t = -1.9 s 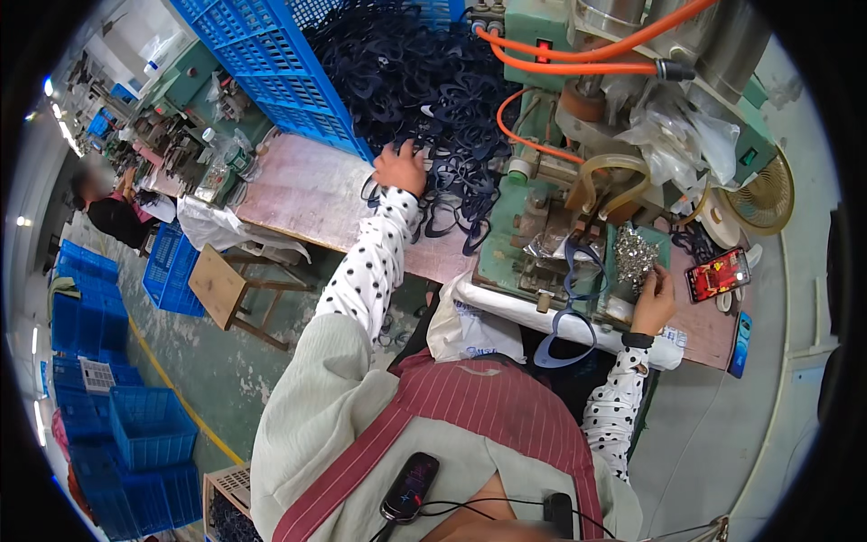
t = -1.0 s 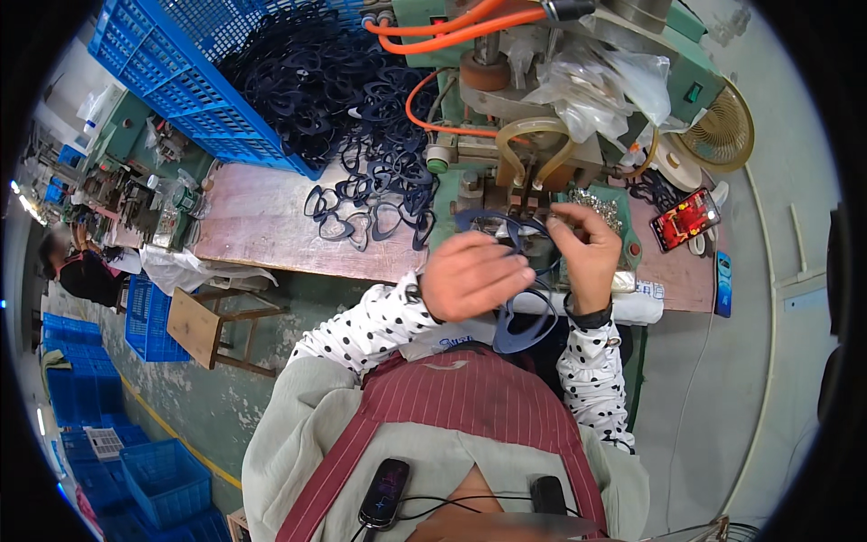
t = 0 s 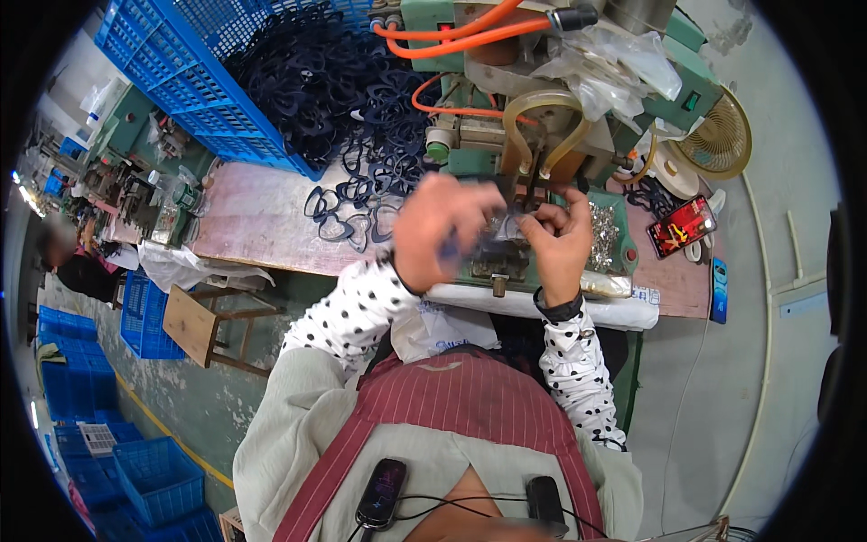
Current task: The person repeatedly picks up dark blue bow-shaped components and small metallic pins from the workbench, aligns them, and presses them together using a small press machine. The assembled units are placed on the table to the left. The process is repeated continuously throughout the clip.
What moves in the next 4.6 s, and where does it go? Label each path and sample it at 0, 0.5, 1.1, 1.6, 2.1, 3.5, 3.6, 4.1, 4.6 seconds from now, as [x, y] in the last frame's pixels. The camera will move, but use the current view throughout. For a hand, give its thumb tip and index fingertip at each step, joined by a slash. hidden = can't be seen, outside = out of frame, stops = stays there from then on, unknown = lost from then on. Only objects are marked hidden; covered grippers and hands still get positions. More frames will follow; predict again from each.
dark blue heart-shaped glasses frame: [467, 233] [523, 283] [524, 286] [524, 286] [524, 286] hidden hidden hidden hidden
dark blue heart-shaped glasses frame: hidden hidden hidden [335, 181] [507, 272] [523, 283] stops
left hand: [476, 221]/[492, 198] [521, 299]/[548, 287] [403, 231]/[413, 218] [338, 190]/[332, 187] [516, 286]/[534, 276] [520, 295]/[547, 284] [519, 297]/[546, 284] [437, 223]/[426, 206] [356, 179]/[348, 186]
right hand: [521, 215]/[547, 190] [602, 250]/[616, 237] [605, 236]/[605, 232] [607, 235]/[611, 230] [561, 224]/[562, 218] [609, 246]/[619, 236] [602, 258]/[616, 247] [607, 235]/[607, 234] [603, 235]/[605, 234]

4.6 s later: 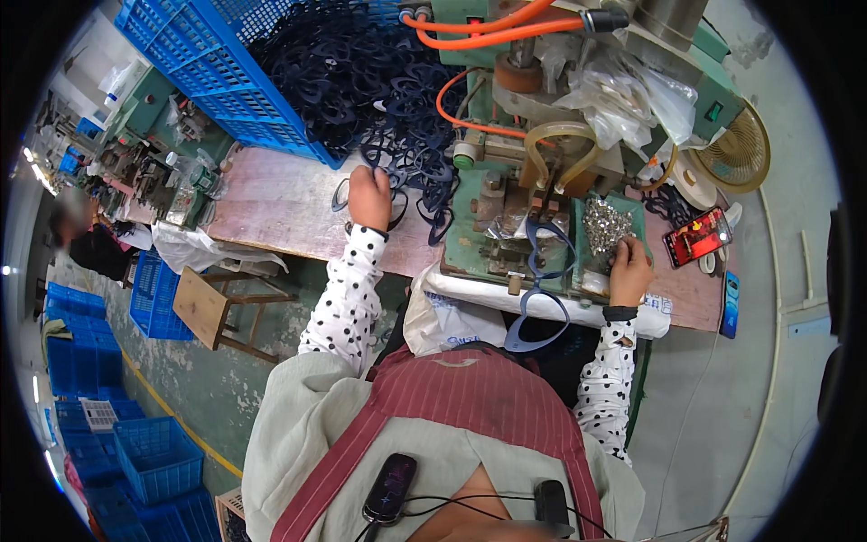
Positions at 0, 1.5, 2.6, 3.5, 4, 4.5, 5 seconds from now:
dark blue heart-shaped glasses frame: [386, 201] [493, 221] [544, 289] [544, 289] [529, 348] hidden hidden
dark blue heart-shaped glasses frame: hidden hidden [378, 189] [528, 277] [527, 293] [540, 284] [543, 284]
left hand: [380, 170]/[372, 176] [493, 215]/[516, 199] [394, 207]/[394, 194] [528, 278]/[554, 264] [528, 311]/[554, 304] [532, 298]/[564, 293] [475, 243]/[489, 231]
right hand: [623, 243]/[625, 242] [541, 215]/[574, 188] [618, 238]/[622, 233] [576, 227]/[577, 218] [542, 217]/[570, 192] [620, 253]/[634, 241] [621, 243]/[621, 240]

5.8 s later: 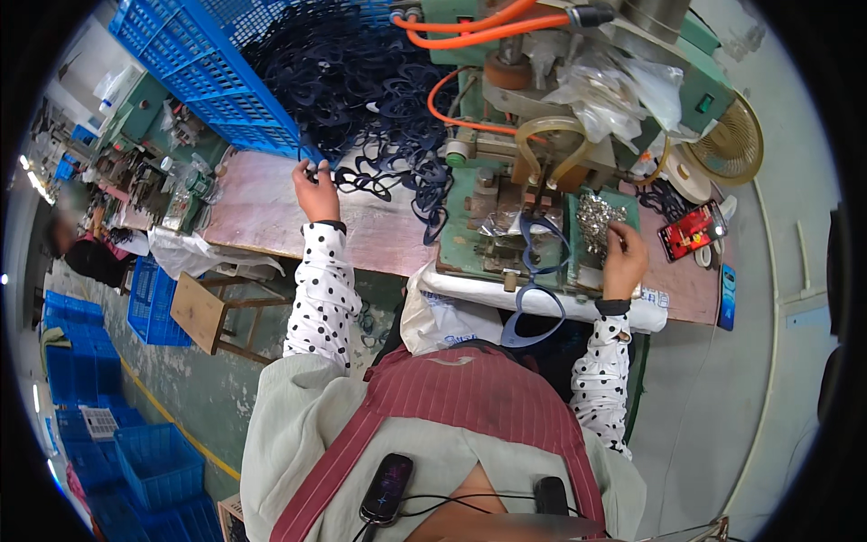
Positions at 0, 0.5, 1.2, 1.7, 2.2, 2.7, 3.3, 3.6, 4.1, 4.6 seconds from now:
tangled dark blue glasses frames: [325, 172] [327, 157] [396, 173] [371, 229] [340, 162] hidden hidden hidden hidden hidden
dark blue heart-shaped glasses frame: hidden hidden hidden hidden hidden [420, 260] [536, 279] [536, 282] stops
dark blue heart-shaped glasses frame: hidden hidden hidden hidden hidden hidden hidden hidden [497, 335] [471, 327]
left hand: [327, 167]/[317, 163] [322, 155]/[300, 139] [412, 127]/[438, 131] [378, 174]/[399, 162] [343, 174]/[330, 165] [420, 220]/[428, 209] [515, 301]/[533, 295] [513, 301]/[534, 296] [496, 292]/[531, 323] [461, 312]/[485, 344]
right hand: [610, 232]/[612, 226] [545, 218]/[556, 199] [535, 211]/[565, 187] [571, 225]/[584, 211] [598, 245]/[605, 234] [587, 241]/[605, 222] [608, 236]/[612, 233] stops

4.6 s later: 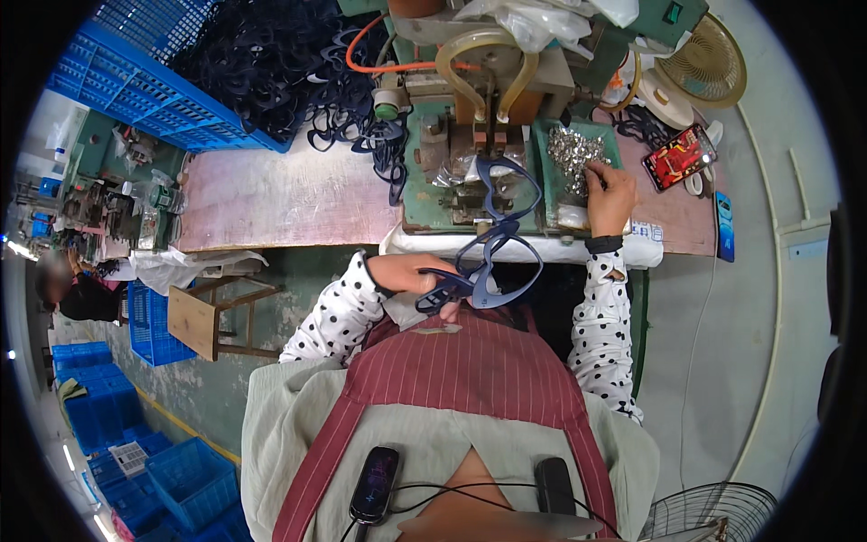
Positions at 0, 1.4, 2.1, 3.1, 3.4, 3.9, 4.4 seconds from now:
dark blue heart-shaped glasses frame: [447, 289] [393, 102] [499, 222] [507, 228] [507, 225] [511, 230] [509, 234]
dark blue heart-shaped glasses frame: hidden [334, 78] [442, 254] [547, 230] stops
left hand: [432, 275]/[468, 305] [385, 108]/[413, 75] [506, 208]/[522, 215] [504, 189]/[531, 204] [510, 187]/[535, 208] [507, 186]/[532, 200] [494, 227]/[482, 194]
right hand: [591, 172]/[593, 167] [496, 151]/[532, 116] [583, 167]/[593, 149] [588, 164]/[592, 154] [605, 168]/[613, 157] [583, 181]/[594, 174] [592, 173]/[594, 169]

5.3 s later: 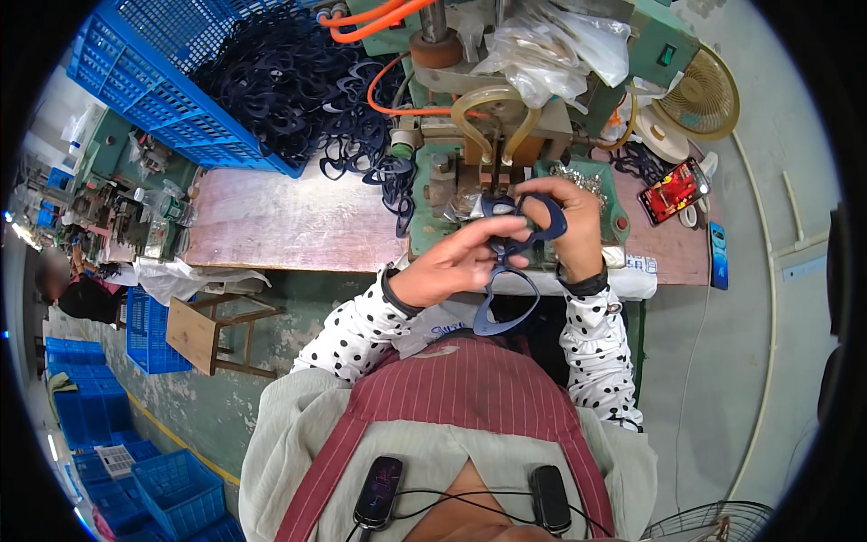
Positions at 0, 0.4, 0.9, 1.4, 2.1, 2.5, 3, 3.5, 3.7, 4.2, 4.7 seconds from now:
dark blue heart-shaped glasses frame: [505, 271] [511, 322] hidden hidden hidden hidden hidden hidden hidden hidden hidden
dark blue heart-shaped glasses frame: [528, 226] [490, 238] [507, 265] [502, 268] [499, 267] [507, 263] [507, 263] [507, 263] [507, 265] [499, 291] hidden
dark blue heart-shaped glasses frame: hidden hidden hidden hidden hidden hidden hidden [383, 173] [333, 126] [304, 174] [412, 211]
left hand: [496, 285]/[520, 230] [493, 272]/[490, 254] [499, 241]/[513, 239] [505, 242]/[513, 226] [498, 242]/[498, 226] [404, 231]/[403, 217] [347, 154]/[350, 146] [372, 165]/[365, 161] [349, 147]/[347, 130] [338, 177]/[335, 156] [373, 182]/[386, 151]
right hand: [527, 203]/[522, 186] [499, 189]/[520, 161] [577, 187]/[589, 173] [597, 200]/[604, 189] [584, 216]/[595, 205] [595, 210]/[600, 213] [598, 206]/[602, 202] [552, 192]/[551, 178] [518, 202]/[522, 181] [494, 184]/[520, 156] [502, 191]/[532, 160]

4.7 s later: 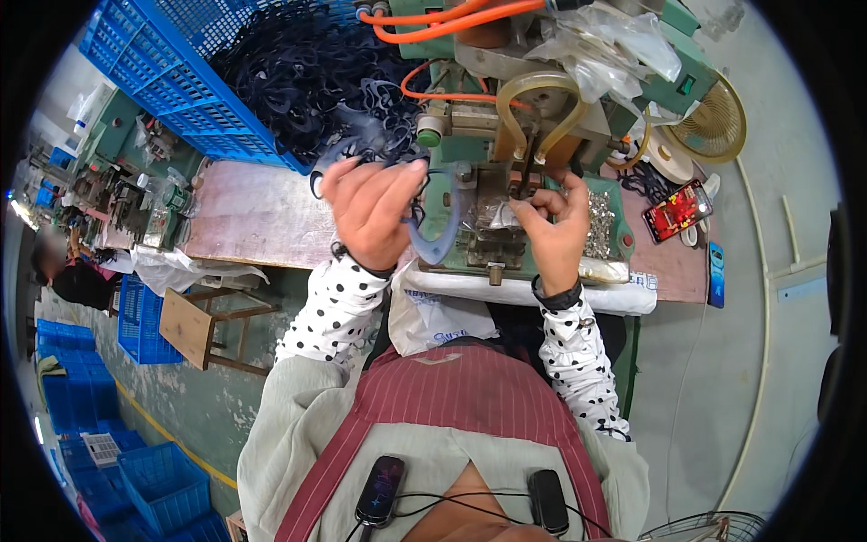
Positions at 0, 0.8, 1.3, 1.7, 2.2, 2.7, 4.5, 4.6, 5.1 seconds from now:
dark blue heart-shaped glasses frame: [427, 217] [355, 122] [519, 272] [518, 271] [523, 273] [523, 273] hidden hidden hidden
dark blue heart-shaped glasses frame: hidden hidden hidden hidden hidden [381, 185] [524, 271] [526, 272] [532, 278]
left hand: [395, 187]/[414, 156] [347, 112]/[356, 91] [520, 286]/[545, 280] [520, 285]/[543, 268] [437, 238]/[439, 224] [396, 195]/[383, 198] [519, 291]/[539, 270] [519, 292]/[539, 272] [355, 131]/[349, 132]
right hand: [519, 204]/[549, 176] [581, 206]/[598, 189] [601, 216]/[611, 206] [607, 232]/[616, 221] [598, 222]/[600, 219] [600, 221]/[604, 218] [578, 227]/[587, 220] [581, 226]/[589, 220] [589, 225]/[594, 221]

